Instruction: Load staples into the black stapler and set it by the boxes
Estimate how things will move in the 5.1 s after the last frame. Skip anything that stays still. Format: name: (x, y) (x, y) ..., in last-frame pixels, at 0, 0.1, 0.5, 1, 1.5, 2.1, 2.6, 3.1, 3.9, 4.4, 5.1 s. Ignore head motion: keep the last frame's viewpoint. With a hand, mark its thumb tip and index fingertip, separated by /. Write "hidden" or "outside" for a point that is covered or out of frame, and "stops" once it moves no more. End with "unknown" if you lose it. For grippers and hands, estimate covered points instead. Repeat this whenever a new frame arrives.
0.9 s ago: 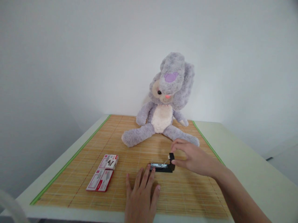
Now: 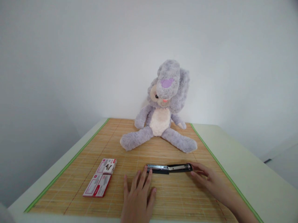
red and white staple box with gray picture: (102, 186) (102, 186) (102, 186) (103, 186) (147, 189) (155, 190) (157, 191) (158, 191) (149, 191) (154, 190) (159, 191)
strip of metal staples: hidden hidden hidden hidden hidden hidden hidden hidden (150, 188) (156, 184) hidden
left hand: (150, 188)/(154, 170) (150, 188)/(154, 170) (147, 187)/(152, 171) (102, 192)/(101, 181) (142, 196)/(147, 182) (152, 200)/(155, 178) (145, 199)/(146, 187) (118, 179)/(117, 172) (148, 200)/(147, 187) (147, 199)/(147, 186) (155, 202)/(155, 186)
right hand: (193, 172)/(188, 164) (193, 173)/(188, 164) (195, 178)/(192, 169) (197, 178)/(194, 172) (171, 193)/(167, 186) (164, 189)/(165, 195) (166, 199)/(162, 185) (170, 196)/(170, 178) (149, 193)/(146, 192) (161, 187)/(161, 190) (167, 198)/(163, 190)

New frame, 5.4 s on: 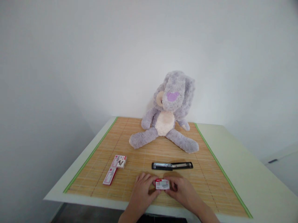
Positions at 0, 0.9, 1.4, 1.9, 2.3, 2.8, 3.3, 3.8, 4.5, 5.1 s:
black stapler: (170, 166) (169, 171) (168, 171) (167, 172) (171, 172) (168, 171) (163, 169) (164, 171) (175, 171) (174, 179)
red and white staple box with gray picture: (162, 185) (163, 184) (163, 184) (163, 184) (163, 184) (163, 184) (163, 184) (163, 184) (164, 186) (155, 184)
left hand: (161, 193)/(161, 181) (157, 177)/(158, 169) (158, 176)/(158, 169) (157, 177)/(158, 168) (157, 177)/(157, 168) (157, 177)/(158, 168) (158, 177)/(158, 169) (157, 177)/(157, 169) (164, 192)/(169, 175) (159, 196)/(157, 172)
right hand: (168, 191)/(165, 185) (165, 170)/(163, 170) (167, 171)/(167, 170) (163, 176)/(162, 173) (192, 174)/(188, 164) (181, 168)/(179, 162) (162, 172)/(162, 172) (171, 173)/(169, 168) (178, 179)/(179, 173) (174, 189)/(175, 180)

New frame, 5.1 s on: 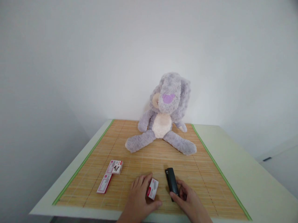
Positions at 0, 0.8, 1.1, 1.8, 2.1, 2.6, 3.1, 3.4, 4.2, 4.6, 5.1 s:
red and white staple box with gray picture: (152, 189) (160, 191) (161, 190) (161, 190) (161, 190) (161, 190) (161, 190) (161, 190) hidden hidden hidden
staple box with red-bordered label: (111, 167) (111, 167) (111, 167) (111, 167) (110, 169) (111, 168) (137, 176) (154, 185) (161, 189) stops
staple box with red-bordered label: (104, 183) (104, 183) (104, 183) (104, 183) (104, 183) (104, 183) (104, 183) (104, 183) (104, 183) (104, 183) (114, 183)
small white staple box: (117, 167) (117, 167) (117, 167) (117, 167) (119, 167) (119, 166) (139, 165) stops
left hand: (157, 203)/(155, 177) (164, 208)/(162, 184) (166, 208)/(163, 183) (128, 173)/(130, 166) (112, 169)/(110, 164) (113, 169)/(110, 162) (140, 181)/(137, 170) (157, 193)/(156, 180) (161, 194)/(160, 191) (143, 192)/(143, 186) (119, 186)/(114, 179)
right hand: (173, 194)/(173, 184) (173, 204)/(170, 184) (172, 204)/(169, 183) (172, 203)/(170, 184) (171, 202)/(170, 184) (171, 204)/(170, 183) (171, 204)/(170, 183) (171, 203)/(170, 183) (168, 202)/(171, 182) stops

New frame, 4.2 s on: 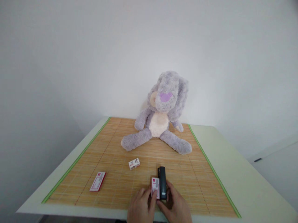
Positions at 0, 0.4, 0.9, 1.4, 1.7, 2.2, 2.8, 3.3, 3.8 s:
staple box with red-bordered label: (98, 181) (98, 181) (108, 182) (153, 186) (155, 187) stops
small white staple box: (134, 164) (134, 164) (134, 164) (134, 164) (134, 164) (134, 164) (137, 164) (140, 166) (153, 170)
left hand: (155, 193)/(154, 190) (137, 191)/(137, 185) (113, 185)/(107, 178) (155, 191)/(150, 179) (152, 188)/(150, 179) (151, 187)/(149, 178) (134, 165)/(133, 160) (137, 164)/(138, 160) (152, 168)/(154, 165)

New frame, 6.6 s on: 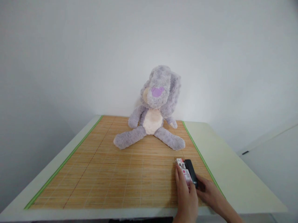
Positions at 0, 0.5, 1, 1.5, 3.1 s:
left hand: (190, 184)/(177, 166) (188, 182)/(177, 166) (178, 180)/(177, 162) (182, 179)/(180, 163) (139, 177)/(138, 161)

